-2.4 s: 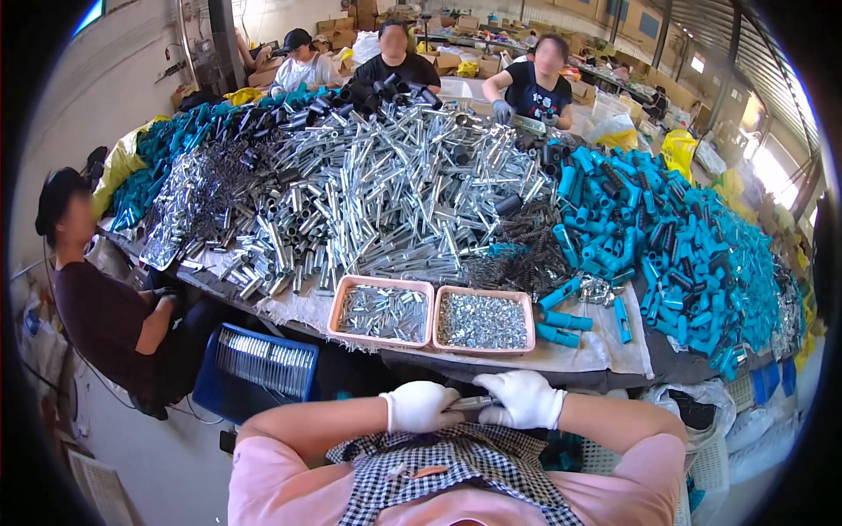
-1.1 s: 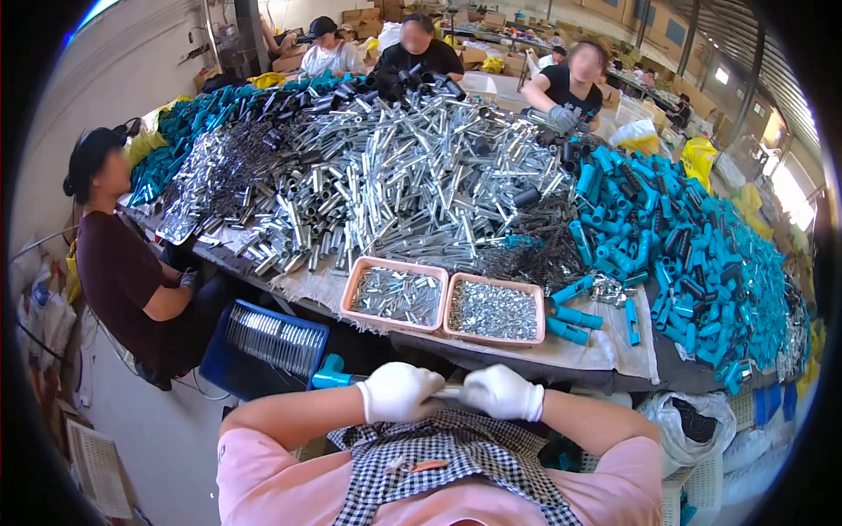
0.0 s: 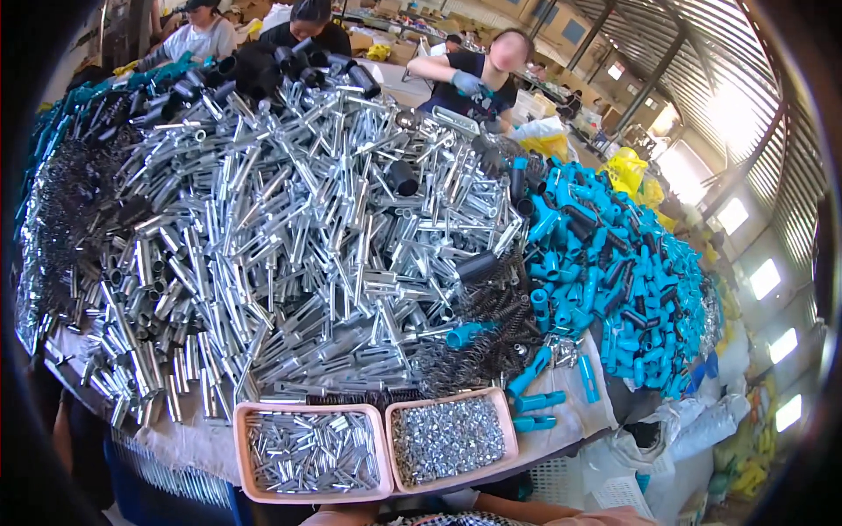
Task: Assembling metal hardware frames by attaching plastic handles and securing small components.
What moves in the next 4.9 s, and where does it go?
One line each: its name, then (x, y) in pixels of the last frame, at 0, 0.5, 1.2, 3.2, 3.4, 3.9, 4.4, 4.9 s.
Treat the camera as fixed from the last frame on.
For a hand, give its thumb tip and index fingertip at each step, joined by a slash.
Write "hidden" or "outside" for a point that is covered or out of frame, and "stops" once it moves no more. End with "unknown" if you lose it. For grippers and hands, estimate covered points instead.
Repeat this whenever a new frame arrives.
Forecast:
left hand: (393, 403)/(404, 405) (398, 425)/(405, 425) (377, 458)/(375, 451) (466, 456)/(463, 439) (470, 454)/(467, 437) (475, 451)/(478, 436) (421, 489)/(424, 486) (311, 466)/(298, 456)
right hand: (430, 480)/(425, 487) (415, 488)/(412, 494) (362, 491)/(358, 493) (495, 505)/(497, 504) (516, 484)/(518, 477) (582, 472)/(577, 469) (551, 391)/(564, 367) (316, 370)/(310, 347)

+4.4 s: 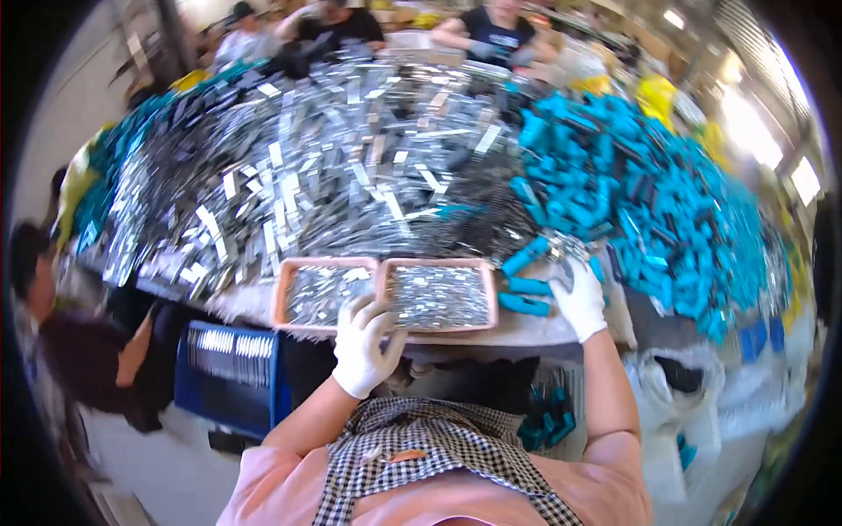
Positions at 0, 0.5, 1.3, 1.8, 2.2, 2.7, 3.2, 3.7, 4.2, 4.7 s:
slotted metal plunger rod: hidden hidden (363, 237) (437, 297) (465, 334) (446, 365) (428, 348) (419, 341) (426, 339) (438, 339)
shiny metal tube: hidden hidden (260, 254) (311, 276) (387, 310) (431, 363) (423, 345) (426, 344) (438, 345) (455, 346)
left hand: (402, 330)/(398, 318) (325, 298)/(317, 289) (275, 263)/(264, 255) (292, 266)/(301, 273) (373, 300)/(376, 297) (442, 375)/(459, 357) (412, 336)/(414, 326) (400, 314)/(393, 326) (404, 323)/(397, 337) (424, 335)/(408, 334)
right hand: (555, 283)/(569, 262) (346, 239)/(345, 225) (355, 242)/(347, 236) (438, 344)/(440, 311) (455, 347)/(449, 324) (426, 388)/(426, 345) (420, 368)/(418, 326) (426, 359)/(421, 329) (424, 360)/(427, 332) (451, 361)/(452, 330)

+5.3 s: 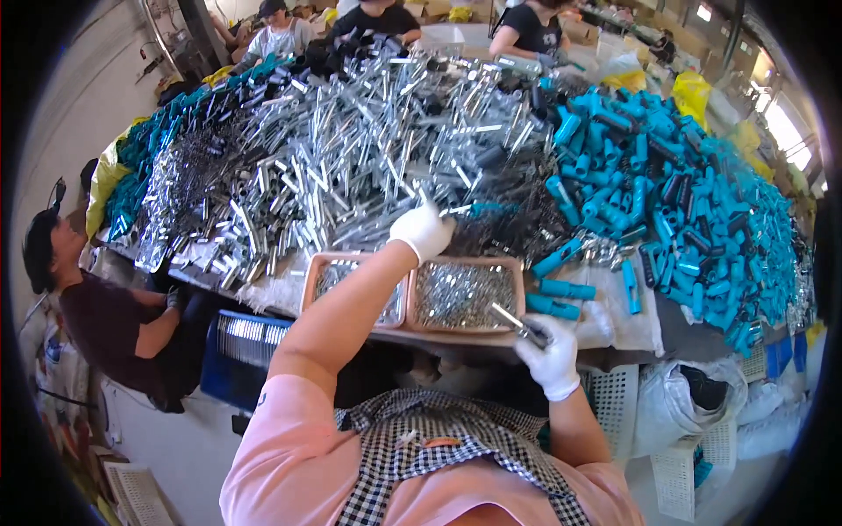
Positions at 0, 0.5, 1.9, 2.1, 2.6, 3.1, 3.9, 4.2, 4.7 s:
slotted metal plunger rod: (510, 320) (469, 319) (425, 357) (429, 381) (401, 371) (387, 362) (400, 359) (427, 355) (452, 352)
shiny metal tube: (530, 334) (494, 332) (447, 360) (442, 383) (421, 370) (407, 363) (426, 367) (452, 368) (475, 363)
thin metal rod: hidden hidden hidden hidden hidden hidden (308, 346) (375, 339) (378, 333)
left hand: (451, 229)/(436, 228) (447, 236)/(435, 234) (419, 376)/(422, 352) (423, 394)/(417, 373) (327, 362)/(318, 348) (313, 340)/(311, 340) (292, 331)/(288, 334) (353, 318)/(348, 307) (337, 293)/(347, 303)
right hand: (513, 341)/(522, 322) (482, 340)/(488, 318) (435, 377)/(435, 341) (419, 405)/(419, 343) (414, 387)/(412, 365) (396, 380)/(397, 359) (414, 379)/(418, 356) (435, 377)/(444, 355) (458, 372)/(466, 347)

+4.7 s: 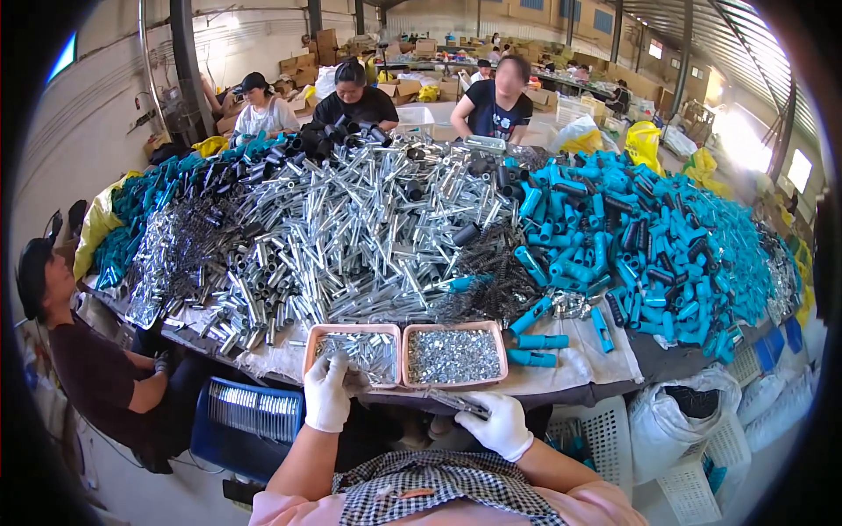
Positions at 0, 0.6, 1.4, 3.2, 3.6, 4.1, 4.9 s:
teal slotted plastic sleeve: (542, 342) (542, 342) (542, 342) (424, 419) (436, 428) (428, 408) (440, 416)
slotted metal plunger rod: (450, 401) (432, 403) (447, 405) hidden hidden hidden hidden
thin metal rod: (382, 389) (402, 396) (432, 397) hidden hidden hidden hidden
left hand: (343, 354)/(351, 363) (388, 382)/(407, 389) (425, 388)/(441, 394) (407, 431)/(413, 405) (414, 439)/(424, 419) (370, 338)/(366, 335) (426, 418)/(421, 413)
right hand: (457, 418)/(463, 396) (451, 424)/(457, 402) (467, 431)/(472, 404) (449, 440)/(450, 416) (433, 447)/(433, 429) (436, 432)/(442, 419) (431, 435)/(439, 420)

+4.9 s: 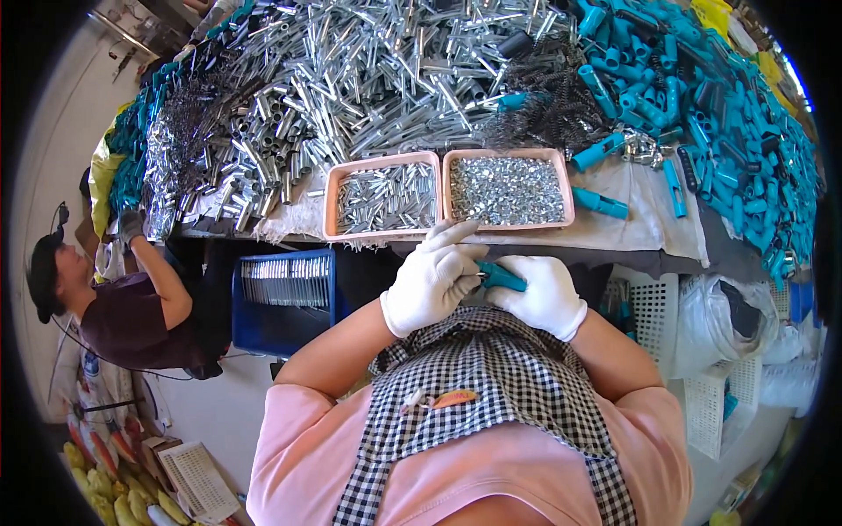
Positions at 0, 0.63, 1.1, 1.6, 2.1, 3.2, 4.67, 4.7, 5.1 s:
teal slotted plastic sleeve: (495, 275) (518, 300) (524, 291) (524, 236) (592, 208) (505, 11) (536, 40) (535, 39) (510, 180)
slotted metal plunger rod: hidden hidden hidden hidden hidden hidden (572, 184) (572, 185) (532, 220)
shiny metal tube: hidden hidden hidden hidden hidden (557, 228) (596, 208) (595, 209) (567, 238)
left hand: (476, 274)/(471, 269) (481, 297)/(476, 289) (493, 297)/(488, 286) (498, 242)/(493, 234) (577, 259)/(570, 242) (505, 168)/(501, 162) (516, 21)/(509, 20) (511, 16)/(505, 15) (456, 132)/(452, 137)
right hand: (483, 297)/(492, 277) (491, 312)/(494, 292) (498, 308)/(504, 285) (538, 261)/(528, 255) (614, 237)/(554, 219) (562, 211)/(546, 218) (575, 211)/(583, 196) (575, 212)/(583, 197) (552, 250)/(557, 226)

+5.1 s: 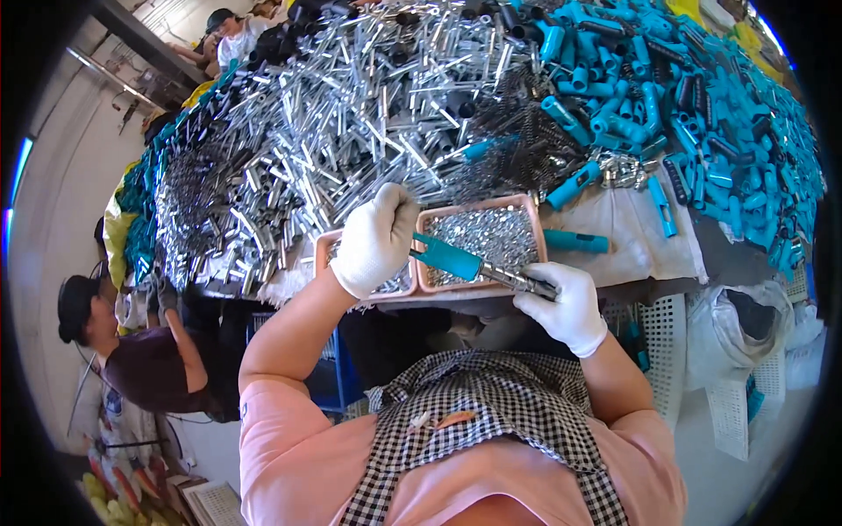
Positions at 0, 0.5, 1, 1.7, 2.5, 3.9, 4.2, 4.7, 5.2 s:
teal slotted plastic sleeve: (445, 256) (426, 348) (419, 368) (415, 367) (417, 370) (535, 291) (560, 293) (509, 300) (505, 343)
shiny metal tube: (534, 287) (503, 335) (497, 349) (497, 358) (497, 361) hidden hidden hidden hidden
left hand: (408, 203)/(407, 206) (407, 295)/(410, 305) (404, 329)/(417, 332) (406, 334)/(414, 337) (416, 337)/(422, 339) (529, 338)/(518, 324) (515, 337)/(512, 328) (513, 332)/(503, 326) (512, 345)/(513, 303)
right hand: (519, 301)/(524, 275) (480, 355)/(485, 326) (471, 374)/(482, 341) (469, 378)/(478, 351) (467, 383)/(473, 343) (610, 310)/(555, 317) (606, 308)/(573, 314) (572, 318)/(523, 314) (543, 344)/(485, 368)

